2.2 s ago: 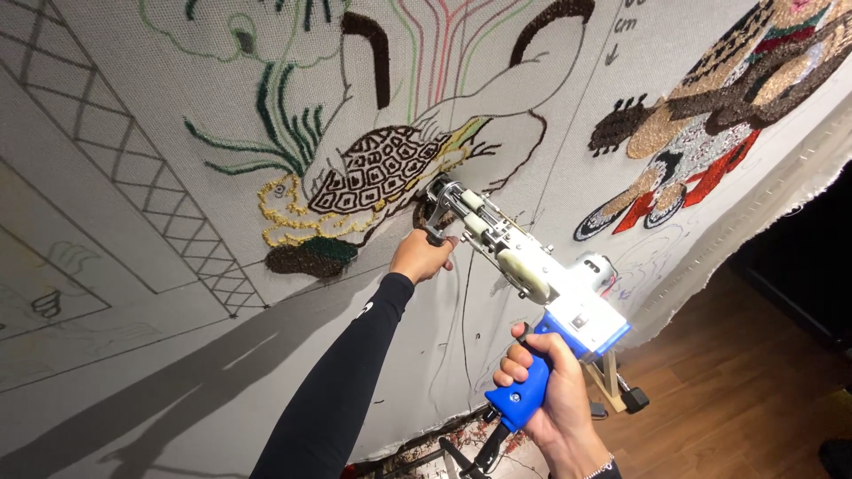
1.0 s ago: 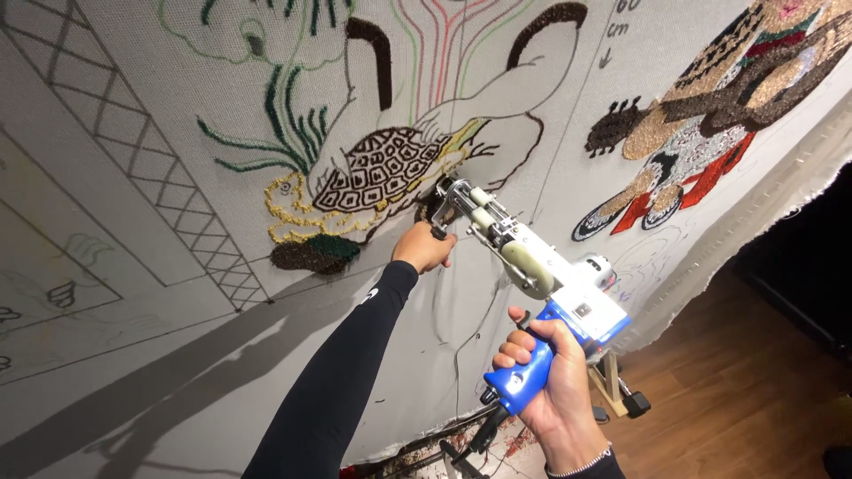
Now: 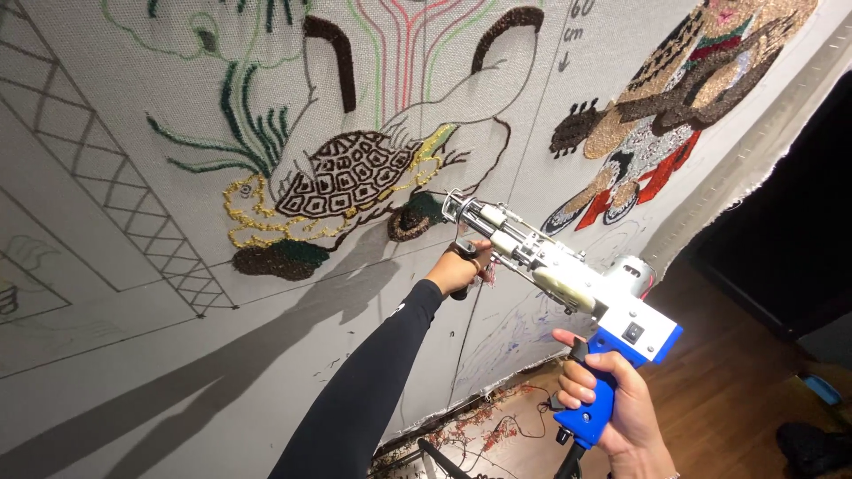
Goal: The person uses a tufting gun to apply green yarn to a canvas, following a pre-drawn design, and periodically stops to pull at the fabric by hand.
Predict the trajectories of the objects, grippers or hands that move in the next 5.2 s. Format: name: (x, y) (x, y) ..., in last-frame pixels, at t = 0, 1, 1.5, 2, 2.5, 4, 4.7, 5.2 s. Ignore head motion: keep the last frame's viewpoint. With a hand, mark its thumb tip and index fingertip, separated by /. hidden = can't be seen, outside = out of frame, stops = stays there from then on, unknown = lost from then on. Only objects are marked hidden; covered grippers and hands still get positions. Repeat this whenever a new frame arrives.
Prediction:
white and blue tufting gun: (579, 283) (587, 268) (579, 261) (571, 254) (539, 252) (530, 251) (534, 252) (538, 248)
left hand: (492, 253)/(494, 248) (495, 242)/(500, 248) (494, 243)/(489, 248) (484, 235)/(487, 240) (463, 225)/(463, 225) (446, 213)/(428, 217) (446, 209)/(428, 211) (447, 208)/(428, 208)
right hand: (593, 359)/(556, 335) (594, 341)/(561, 316) (583, 330)/(551, 308) (572, 325)/(542, 303) (529, 318)/(515, 313) (514, 310)/(502, 303) (517, 308)/(503, 297) (523, 303)/(508, 295)

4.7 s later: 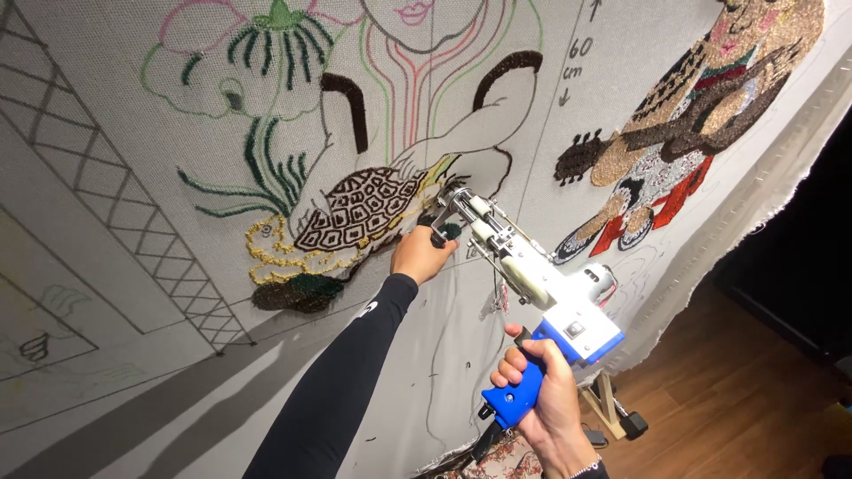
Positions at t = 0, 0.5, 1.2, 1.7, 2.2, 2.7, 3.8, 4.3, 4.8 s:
white and blue tufting gun: (543, 285) (547, 281) (584, 295) (637, 303) (643, 307) (626, 302) (597, 287) (597, 286) (582, 277)
left hand: (455, 242)/(438, 244) (456, 241)/(438, 241) (500, 265)/(492, 247) (540, 269)/(543, 272) (460, 205)/(476, 206) (489, 284)/(486, 258) (510, 270)/(502, 272) (506, 278)/(501, 278) (505, 262)/(493, 268)
right hand: (528, 343)/(513, 332) (533, 339)/(518, 329) (591, 369)/(557, 347) (648, 389)/(607, 359) (646, 386)/(608, 355) (631, 379)/(594, 351) (604, 361)/(570, 337) (602, 360)/(568, 336) (585, 347)/(553, 325)

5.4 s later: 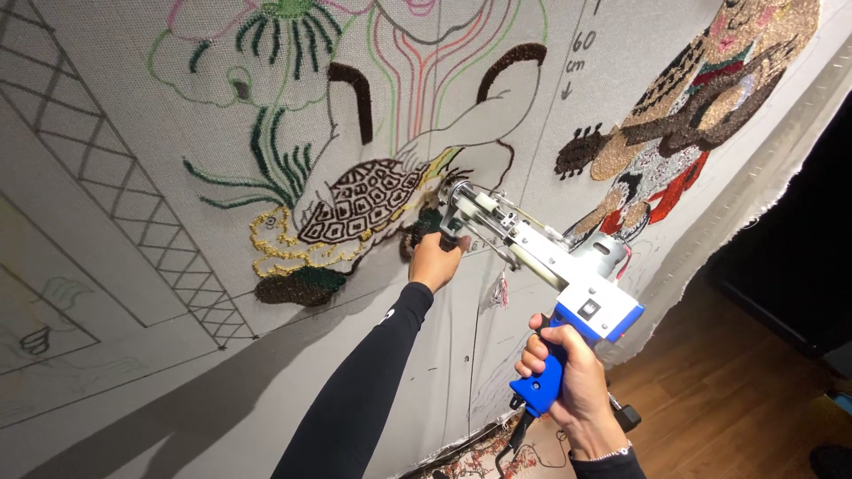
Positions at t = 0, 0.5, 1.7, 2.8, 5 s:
white and blue tufting gun: (554, 266) (553, 267) (562, 270) (646, 281) (646, 286)
left hand: (470, 238)/(455, 248) (462, 236)/(452, 242) (468, 236)/(455, 246) (545, 252)/(543, 243) (466, 191)/(467, 196)
right hand: (548, 331)/(533, 322) (544, 328)/(529, 319) (556, 332)/(532, 317) (659, 362)/(617, 333) (656, 367)/(617, 337)

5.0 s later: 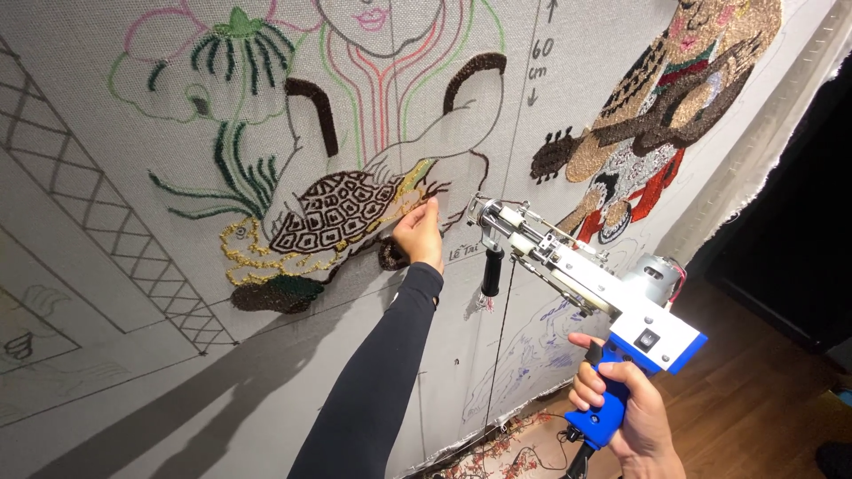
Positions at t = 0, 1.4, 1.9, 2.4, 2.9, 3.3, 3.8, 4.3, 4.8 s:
white and blue tufting gun: (596, 287) (569, 268) (559, 268) (555, 268) (555, 268) (554, 267) (545, 266) (516, 262) (510, 265)
left hand: (431, 199)/(434, 204) (480, 246)/(481, 252) (472, 252)/(470, 263) (472, 255)/(475, 263) (473, 258)/(469, 266) (474, 256)/(463, 266) (470, 252)/(459, 260) (444, 238)/(442, 244) (434, 237)/(431, 245)
right hand: (605, 367)/(572, 338) (579, 342)/(551, 317) (570, 342)/(542, 318) (567, 340)/(542, 320) (567, 339)/(543, 319) (564, 338)/(537, 315) (549, 335)/(528, 311) (509, 324)/(496, 311) (500, 325)/(488, 317)

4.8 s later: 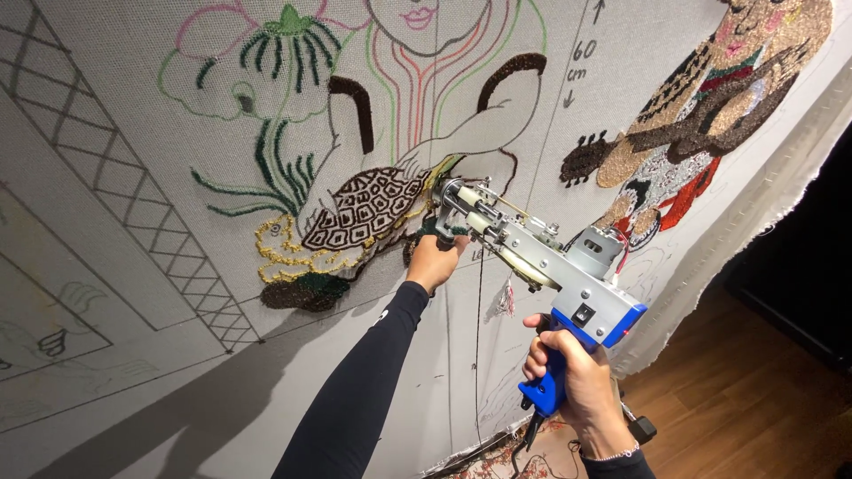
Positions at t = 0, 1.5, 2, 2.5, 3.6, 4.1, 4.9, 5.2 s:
white and blue tufting gun: (551, 270) (555, 264) (555, 263) (589, 268) (614, 276) (610, 278) (572, 260) (565, 259)
left hand: (468, 239)/(464, 247) (467, 231)/(453, 246) (467, 230)/(455, 244) (497, 245)/(489, 223) (515, 253)/(520, 256) (516, 258)/(517, 261) (485, 235)/(489, 243) (479, 230)/(481, 235)
right hand: (547, 334)/(531, 325) (549, 328)/(532, 321) (550, 328)/(533, 320) (599, 342)/(564, 322) (630, 352)/(594, 329) (626, 354)/(592, 331) (575, 333)/(547, 311) (564, 328)/(544, 318)

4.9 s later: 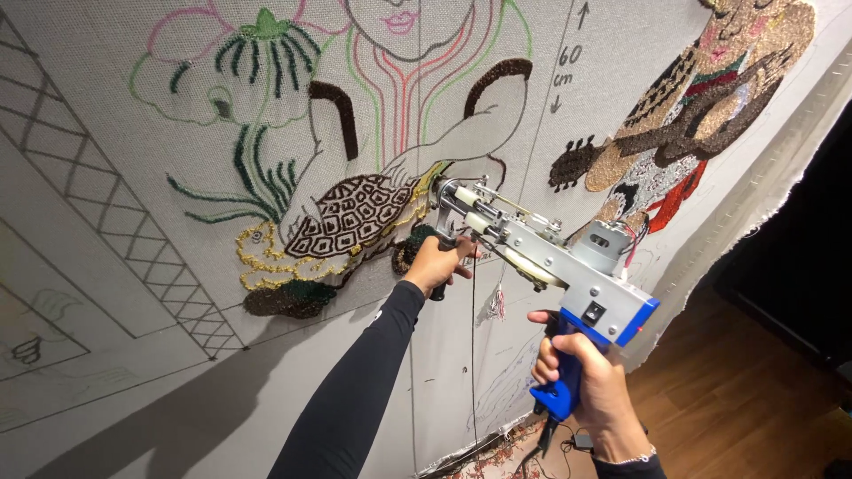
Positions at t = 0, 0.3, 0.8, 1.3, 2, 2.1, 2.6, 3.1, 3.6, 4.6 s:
white and blue tufting gun: (558, 266) (551, 265) (551, 261) (590, 276) (636, 278) (635, 278) (628, 285) (624, 287) (617, 286) (597, 283)
left hand: (473, 241)/(477, 249) (467, 236)/(470, 241) (470, 233)/(469, 238) (499, 255)/(495, 241) (460, 204)/(449, 208) (452, 197)/(439, 201) (448, 203)/(443, 210) (445, 193)/(434, 199) (450, 221)/(453, 211) (508, 270)/(502, 276)
right hand: (560, 339)/(533, 317) (550, 335)/(530, 325) (551, 333)/(531, 322) (601, 358)/(567, 331) (650, 366)/(608, 337) (650, 365)/(605, 333) (644, 371)/(602, 339) (641, 375)/(599, 342) (636, 374)/(598, 344) (616, 364)/(580, 337)

